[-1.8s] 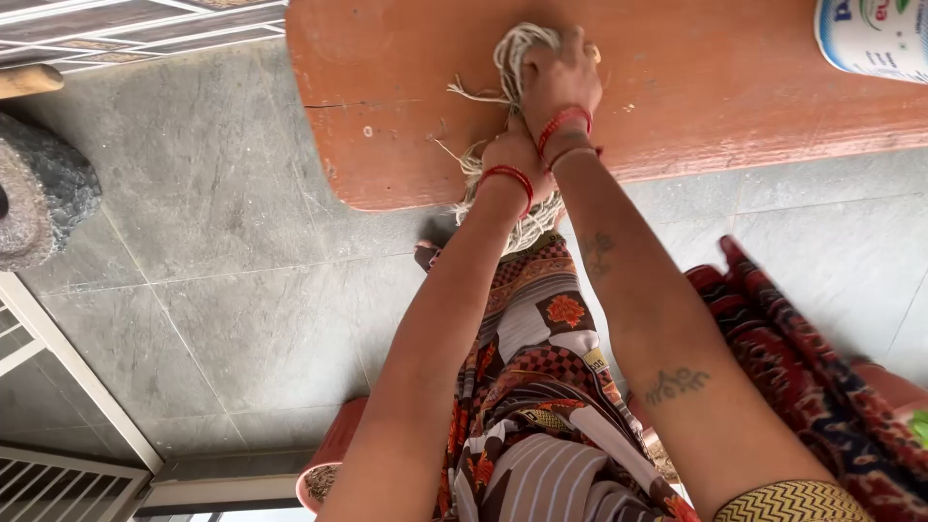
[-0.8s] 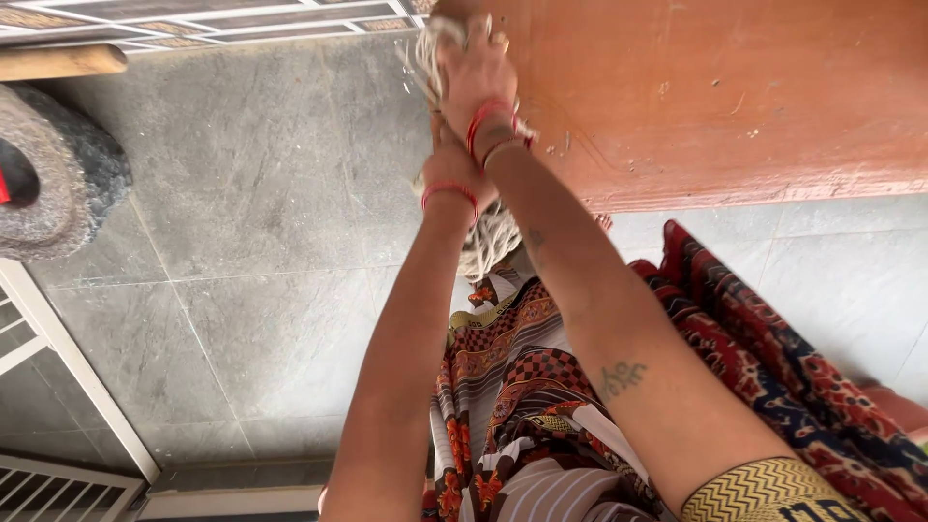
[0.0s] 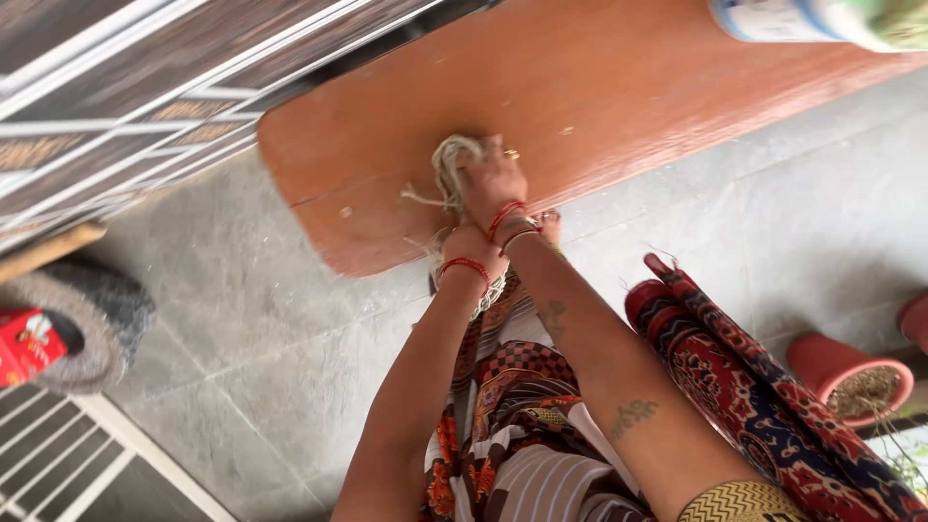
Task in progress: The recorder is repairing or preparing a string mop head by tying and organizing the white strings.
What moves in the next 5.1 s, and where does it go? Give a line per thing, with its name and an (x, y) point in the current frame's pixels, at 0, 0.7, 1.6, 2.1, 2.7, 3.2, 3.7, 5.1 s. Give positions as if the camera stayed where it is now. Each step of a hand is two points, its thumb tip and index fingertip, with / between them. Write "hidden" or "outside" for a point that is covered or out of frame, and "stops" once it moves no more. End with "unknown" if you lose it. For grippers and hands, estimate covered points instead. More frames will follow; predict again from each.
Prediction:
white string mop head: (464, 215) (547, 161) (588, 157) (615, 202) (601, 210) stops
white bucket with green plastic bag on top: (819, 20) (819, 20) (819, 20) (819, 20) (790, 19) (807, 13) (486, 198) (208, 207)
left hand: (507, 248)/(467, 215) (569, 215)/(546, 182) (575, 170)/(524, 94) (575, 111)/(527, 86) (629, 34)/(622, 15) (615, 46)/(601, 51) (410, 157)/(411, 156) (232, 195)/(237, 171)
right hand: (461, 174)/(461, 161) (563, 128)/(568, 114) (607, 139)/(604, 125) (889, 105)/(846, 64) (857, 34)/(823, 33) (857, 54)/(824, 49) (652, 129)/(633, 123) (357, 173)/(337, 140)

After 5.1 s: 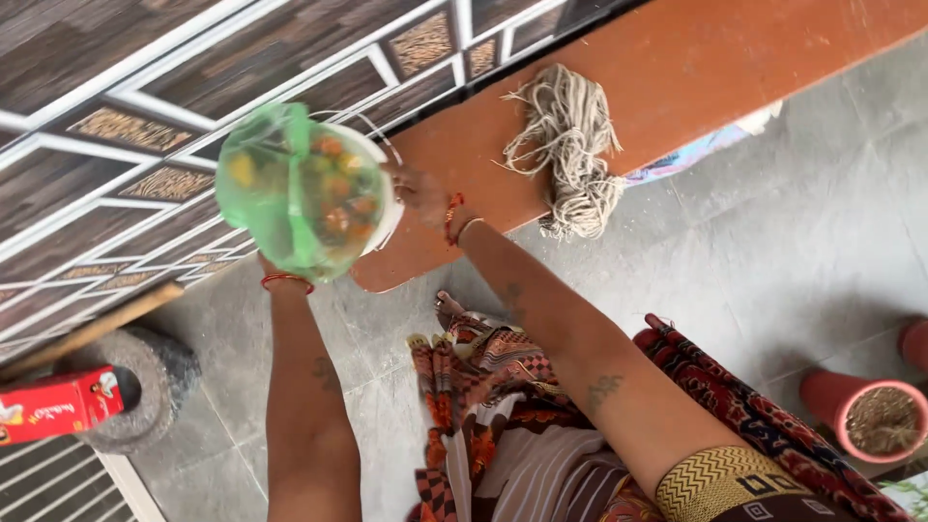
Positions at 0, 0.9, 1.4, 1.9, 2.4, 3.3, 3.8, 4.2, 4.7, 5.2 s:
white bucket with green plastic bag on top: (312, 193) (250, 320) stops
red mesh sack of onions: outside outside outside outside (609, 34) (606, 65) (577, 97) (489, 138) (431, 135) (423, 137)
left hand: (302, 216)/(306, 199) (465, 164)/(436, 138) (517, 114)/(502, 83) (597, 33)/outside (595, 55)/(545, 18) (598, 55)/(590, 78) (539, 82)/(552, 74) (442, 120)/(450, 113) (404, 121)/(383, 121) (419, 137)/(381, 128)
right hand: (399, 191)/(384, 168) (473, 179)/(474, 132) (510, 135)/(514, 85) (595, 29)/outside (598, 7)/outside (599, 25)/(618, 29) (562, 46)/(567, 53) (460, 87)/(472, 97) (406, 105)/(417, 94) (423, 142)/(403, 109)

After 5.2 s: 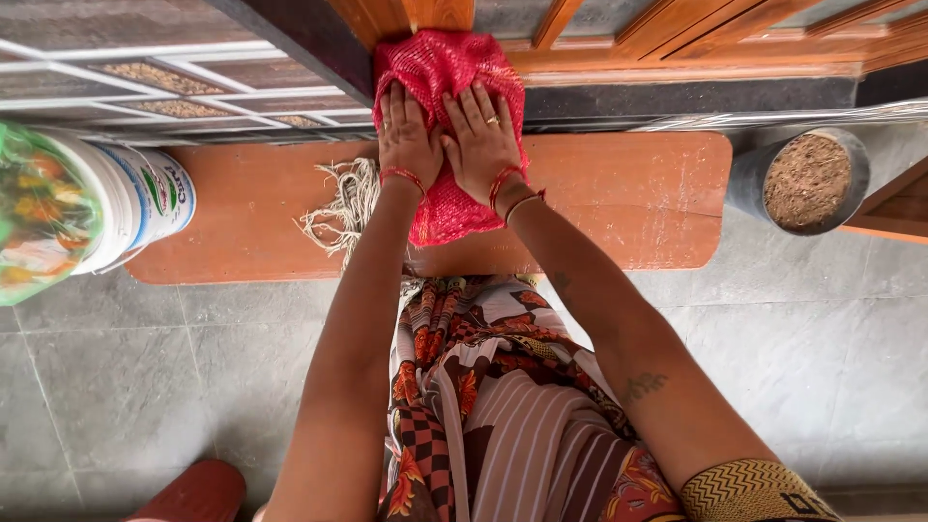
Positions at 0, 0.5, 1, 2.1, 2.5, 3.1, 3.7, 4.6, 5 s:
red mesh sack of onions: (450, 133) (417, 132) (480, 125) (481, 146) (478, 125) (483, 147) (456, 108) (455, 103) (457, 164)
left hand: (438, 129)/(407, 90) (334, 147)/(310, 118) (438, 203)/(413, 126) (465, 113)/(519, 99) (462, 125)/(508, 123) (436, 132)/(445, 140) (453, 133)/(418, 81) (446, 125)/(420, 76) (405, 229)/(372, 177)
right hand: (444, 137)/(447, 91) (368, 142)/(398, 86) (415, 135)/(422, 86) (514, 82)/(508, 57) (503, 101)/(500, 47) (446, 176)/(447, 109) (423, 88)/(430, 39) (445, 89)/(430, 44) (399, 153)/(404, 108)

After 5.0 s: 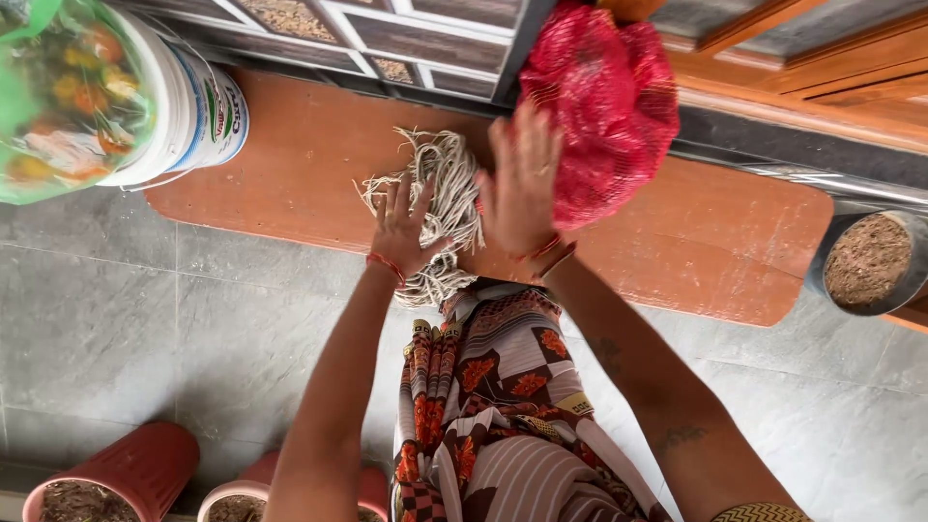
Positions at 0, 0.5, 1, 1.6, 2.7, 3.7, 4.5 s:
white string mop head: (435, 215) (418, 233) (415, 268) (563, 343) (648, 320) (713, 308) (648, 317)
left hand: (456, 240)/(431, 178) (453, 272)/(426, 217) (448, 314)/(424, 271) (561, 396)/(550, 345) (598, 355)/(608, 311) (652, 317)/(675, 285) (592, 345)/(613, 300)
right hand: (481, 166)/(504, 119) (407, 202)/(429, 171) (406, 249)/(405, 211) (540, 332)/(528, 301) (628, 268)/(636, 247) (689, 289)/(724, 258) (636, 293)/(647, 260)

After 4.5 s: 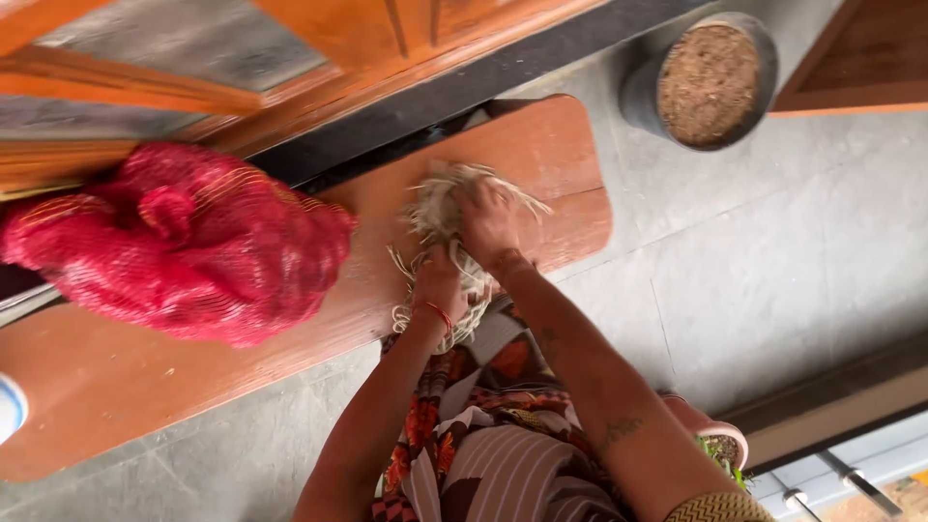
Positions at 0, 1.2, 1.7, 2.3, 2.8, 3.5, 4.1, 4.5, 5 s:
white string mop head: (452, 249) (468, 182) (413, 215) (510, 181) (526, 149) (519, 137) (502, 183) (521, 151) (551, 151)
left hand: (456, 293)/(451, 240) (485, 190)/(477, 133) (421, 249)/(366, 213) (534, 186)/(535, 154) (557, 142)/(565, 106) (547, 112)/(557, 67) (509, 248)/(494, 197) (530, 156)/(538, 129) (595, 153)/(584, 50)
right hand: (466, 223)/(456, 188) (489, 117)/(480, 66) (377, 165)/(363, 120) (546, 110)/(523, 66) (588, 65)/(607, 10) (573, 46)/(617, 4) (531, 99)/(500, 66) (605, 75)/(592, 27) (614, 54)/(634, 15)

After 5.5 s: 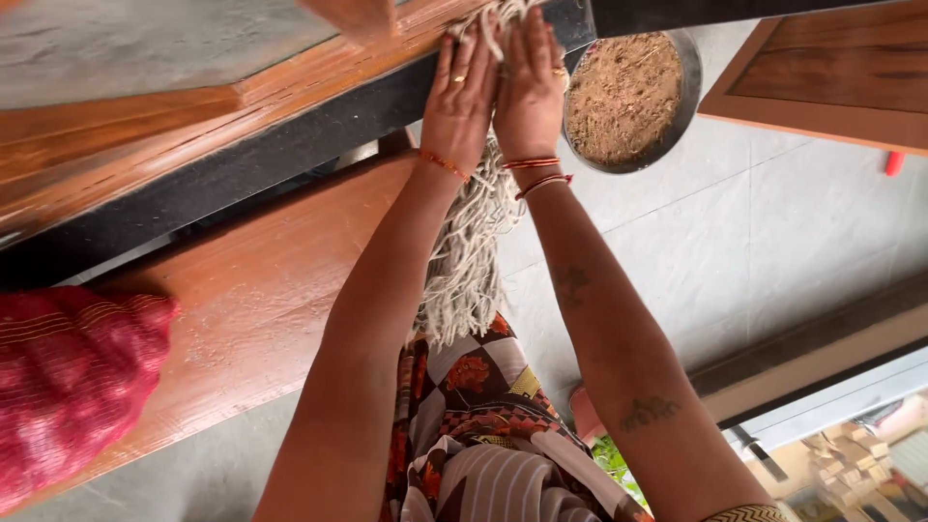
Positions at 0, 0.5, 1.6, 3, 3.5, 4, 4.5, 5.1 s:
white string mop head: (478, 196) (421, 214) outside (177, 483) (209, 393) (190, 445) hidden outside
left hand: (467, 81)/(500, 37) (382, 159)/(356, 94) (344, 367)/(191, 313) (289, 392)/outside (272, 397)/(123, 392) (351, 391)/(170, 292) unknown
right hand: (512, 59)/(514, 16) (393, 129)/(370, 73) unknown

